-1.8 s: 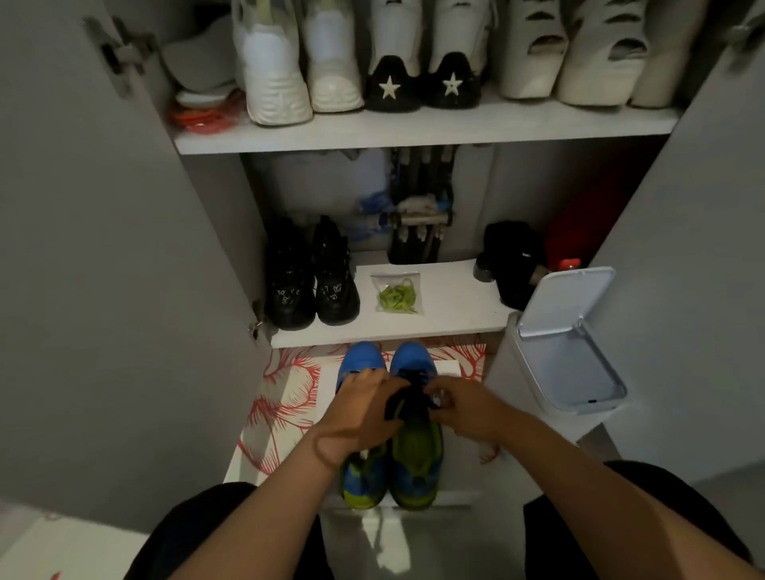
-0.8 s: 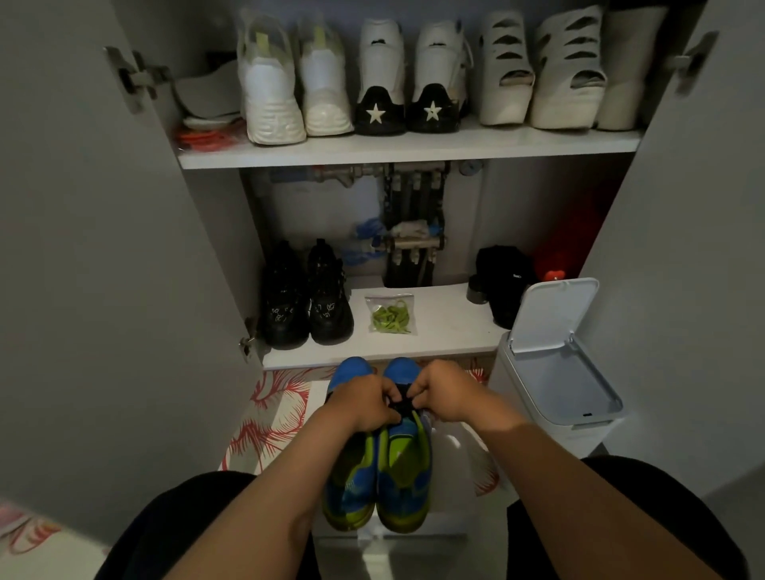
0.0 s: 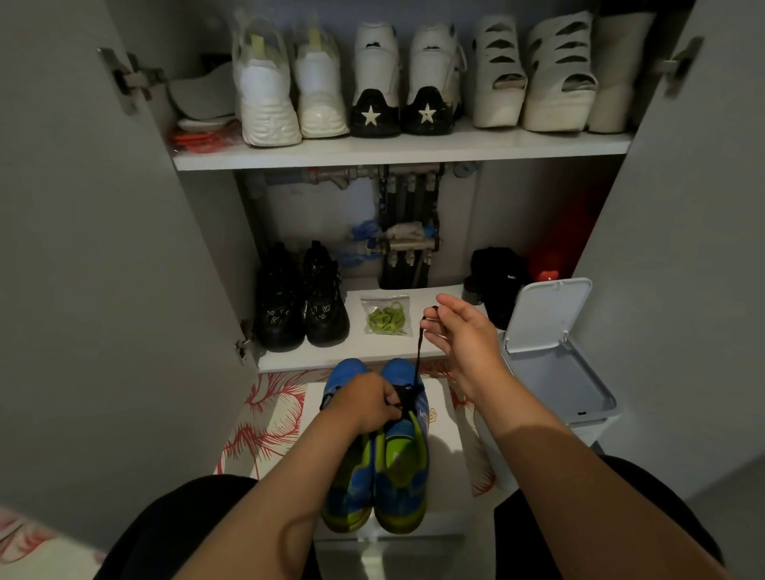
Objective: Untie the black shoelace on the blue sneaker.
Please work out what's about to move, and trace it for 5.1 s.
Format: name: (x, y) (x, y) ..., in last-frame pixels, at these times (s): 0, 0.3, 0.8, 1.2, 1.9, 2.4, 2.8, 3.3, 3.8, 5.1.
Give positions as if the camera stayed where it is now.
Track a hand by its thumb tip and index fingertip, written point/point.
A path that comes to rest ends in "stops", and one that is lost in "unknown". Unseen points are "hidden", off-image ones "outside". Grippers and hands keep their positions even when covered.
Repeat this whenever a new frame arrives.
black shoelace: (417, 365) (404, 395) (389, 366) (408, 401) (403, 398) (403, 399) (394, 388) (389, 381) (389, 392) (406, 396)
left hand: (399, 413)/(397, 410) (393, 390)/(390, 401) (360, 338)/(365, 339) (346, 336)/(353, 333) (391, 405)/(394, 412) (394, 388)/(399, 395) (381, 376)/(393, 373) (371, 359)/(380, 374) (386, 375)/(392, 378) (385, 418)/(395, 407)
right hand: (441, 310)/(436, 299) (422, 384)/(420, 395) (405, 383)/(402, 373) (454, 350)/(438, 345) (407, 429)/(405, 407) (411, 426)/(408, 410) (404, 405)/(415, 413) (404, 420)/(413, 416) (393, 395)/(398, 399) (426, 387)/(420, 385)

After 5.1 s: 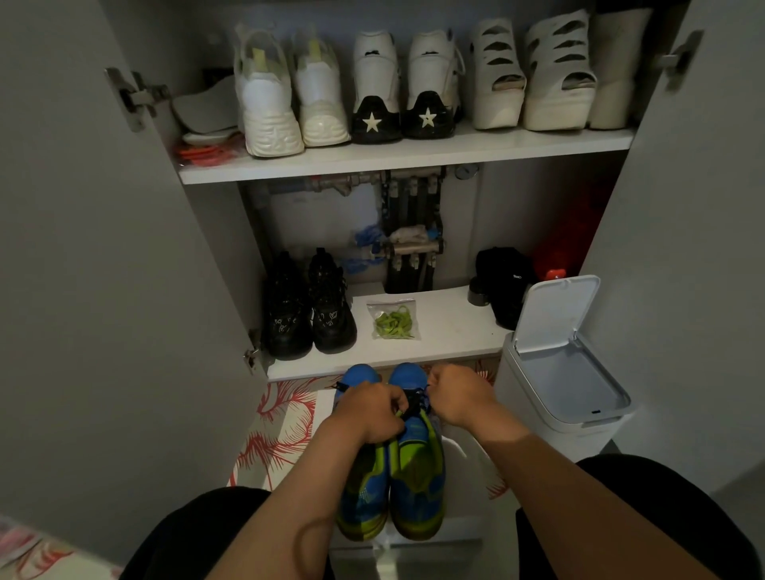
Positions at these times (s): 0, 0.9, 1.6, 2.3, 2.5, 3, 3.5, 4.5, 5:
black shoelace: (417, 399) (407, 393) (426, 392) (421, 400) (433, 410) (416, 407) (413, 404) (395, 384) (401, 397)
left hand: (398, 423)/(407, 411) (406, 408)/(401, 412) (409, 422)/(401, 417) (401, 425)/(405, 420) (398, 421)/(409, 413) (410, 411)/(409, 415) (398, 388)/(405, 399) (375, 375)/(389, 373) (398, 387)/(398, 397)
right hand: (437, 390)/(431, 388) (415, 394)/(399, 386) (438, 353)/(429, 354) (435, 388)/(437, 389) (470, 411)/(470, 404) (423, 430)/(421, 415) (431, 425)/(416, 405) (417, 412)/(428, 418) (408, 399)/(414, 402)

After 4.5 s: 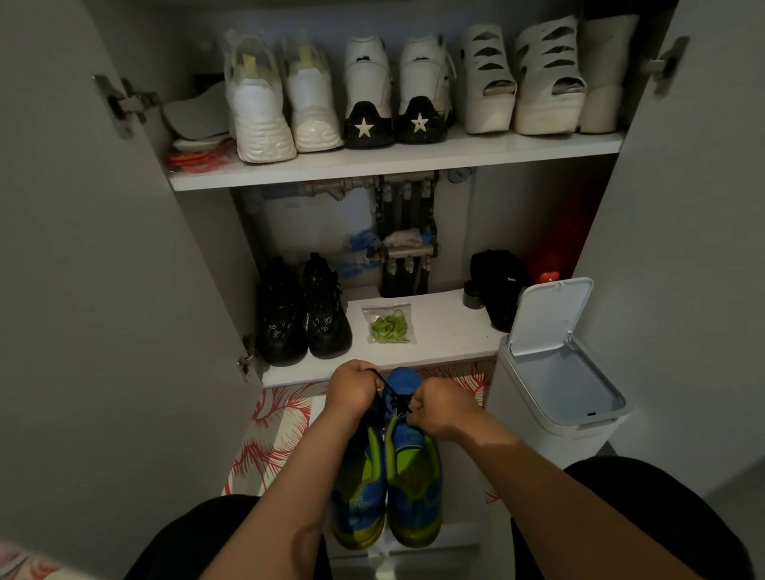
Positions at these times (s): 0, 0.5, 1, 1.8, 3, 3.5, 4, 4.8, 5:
black shoelace: (390, 390) (397, 403) (386, 394) (367, 405) (406, 402) (405, 389) (412, 390) (410, 392) (419, 390)
left hand: (370, 381)/(384, 379) (393, 393)/(393, 402) (372, 376)/(380, 346) (334, 366)/(331, 340) (390, 413)/(398, 407) (401, 411)/(391, 421) (402, 410)/(390, 421) (402, 418)/(390, 424) (399, 416)/(396, 419)
right hand: (413, 418)/(423, 423) (403, 404)/(410, 408) (413, 412)/(426, 420) (416, 419)/(401, 414) (425, 391)/(420, 392) (399, 404)/(390, 380) (416, 356)/(417, 367) (428, 367)/(424, 372) (421, 362)/(414, 366)

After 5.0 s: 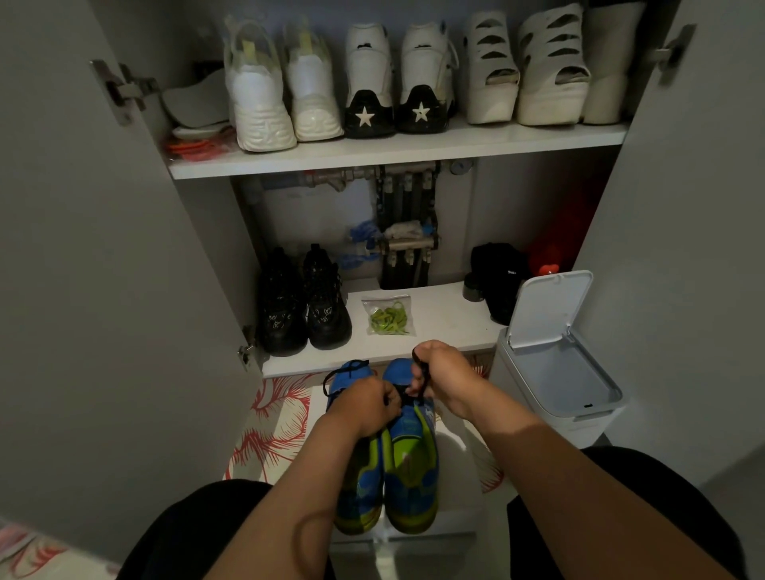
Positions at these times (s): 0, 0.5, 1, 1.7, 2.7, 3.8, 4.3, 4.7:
black shoelace: (417, 380) (412, 396) (412, 397) (396, 387) (389, 375) (398, 384) (391, 379) (370, 380)
left hand: (398, 405)/(394, 409) (391, 406)/(405, 384) (400, 399)/(402, 405) (372, 375)/(381, 378) (360, 355)/(371, 346) (397, 381)/(412, 371) (369, 357)/(371, 356) (336, 351)/(337, 346)
right hand: (420, 352)/(413, 356) (436, 403)/(441, 394) (414, 416)/(415, 411) (424, 411)/(407, 406) (409, 392)/(413, 401) (406, 393)/(408, 400) (409, 401)/(420, 404) (414, 396)/(410, 403)

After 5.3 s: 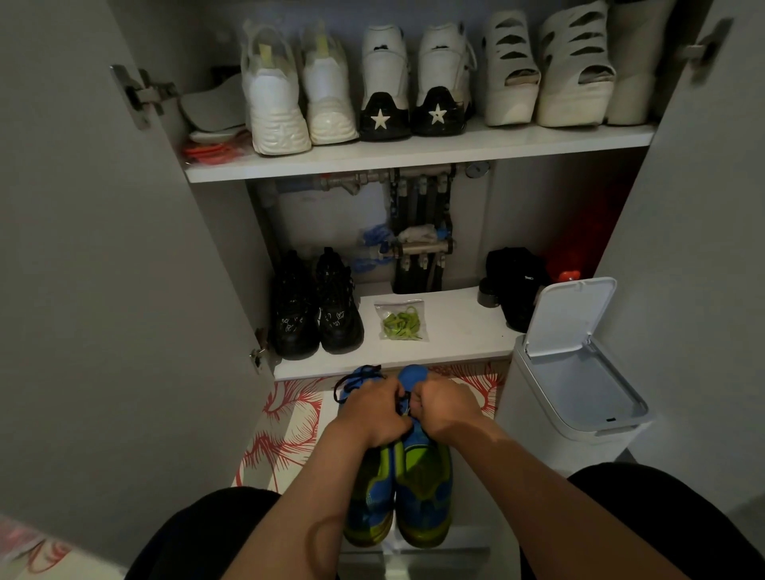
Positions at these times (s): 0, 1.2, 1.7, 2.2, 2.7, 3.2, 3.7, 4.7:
black shoelace: (359, 380) (421, 395) (420, 394) (424, 367) (414, 362) (427, 385) (428, 379) (427, 401)
left hand: (408, 419)/(403, 400) (408, 404)/(408, 405) (412, 396)/(413, 401) (416, 386)/(407, 399) (419, 376)/(419, 387) (406, 405)/(411, 395) (401, 415)/(413, 397) (412, 399)/(413, 401)
right hand: (425, 405)/(421, 401) (445, 387)/(438, 370) (430, 389)/(426, 401) (444, 368)/(438, 330) (418, 393)/(415, 364) (447, 366)/(437, 367) (458, 347)/(447, 350) (441, 410)/(428, 400)

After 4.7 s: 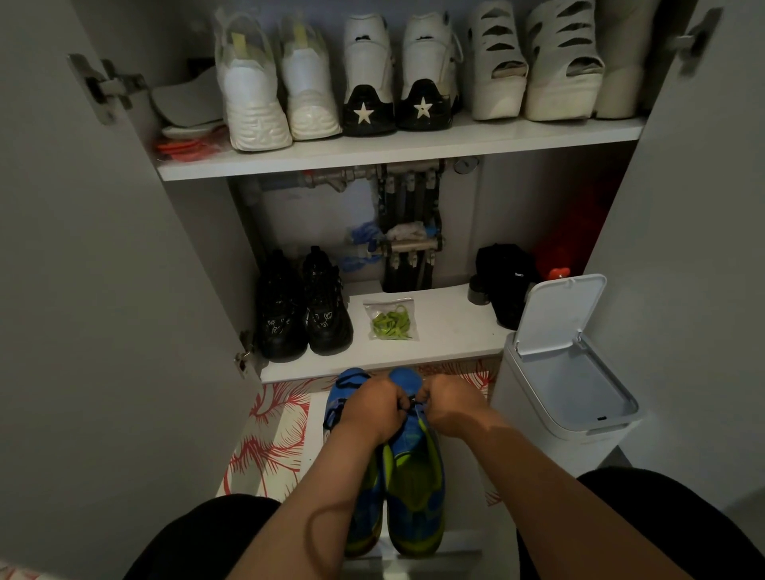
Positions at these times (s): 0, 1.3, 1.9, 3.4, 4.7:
black shoelace: (416, 404) (399, 393) (398, 403) (386, 369) (392, 397)
left hand: (401, 402)/(402, 404) (373, 376)/(376, 377) (393, 389)/(401, 392) (365, 365)/(375, 338) (392, 401)/(390, 397)
right hand: (430, 413)/(418, 403) (421, 418)/(414, 400) (408, 398)/(416, 413) (398, 394)/(415, 405) (410, 412)/(393, 397)

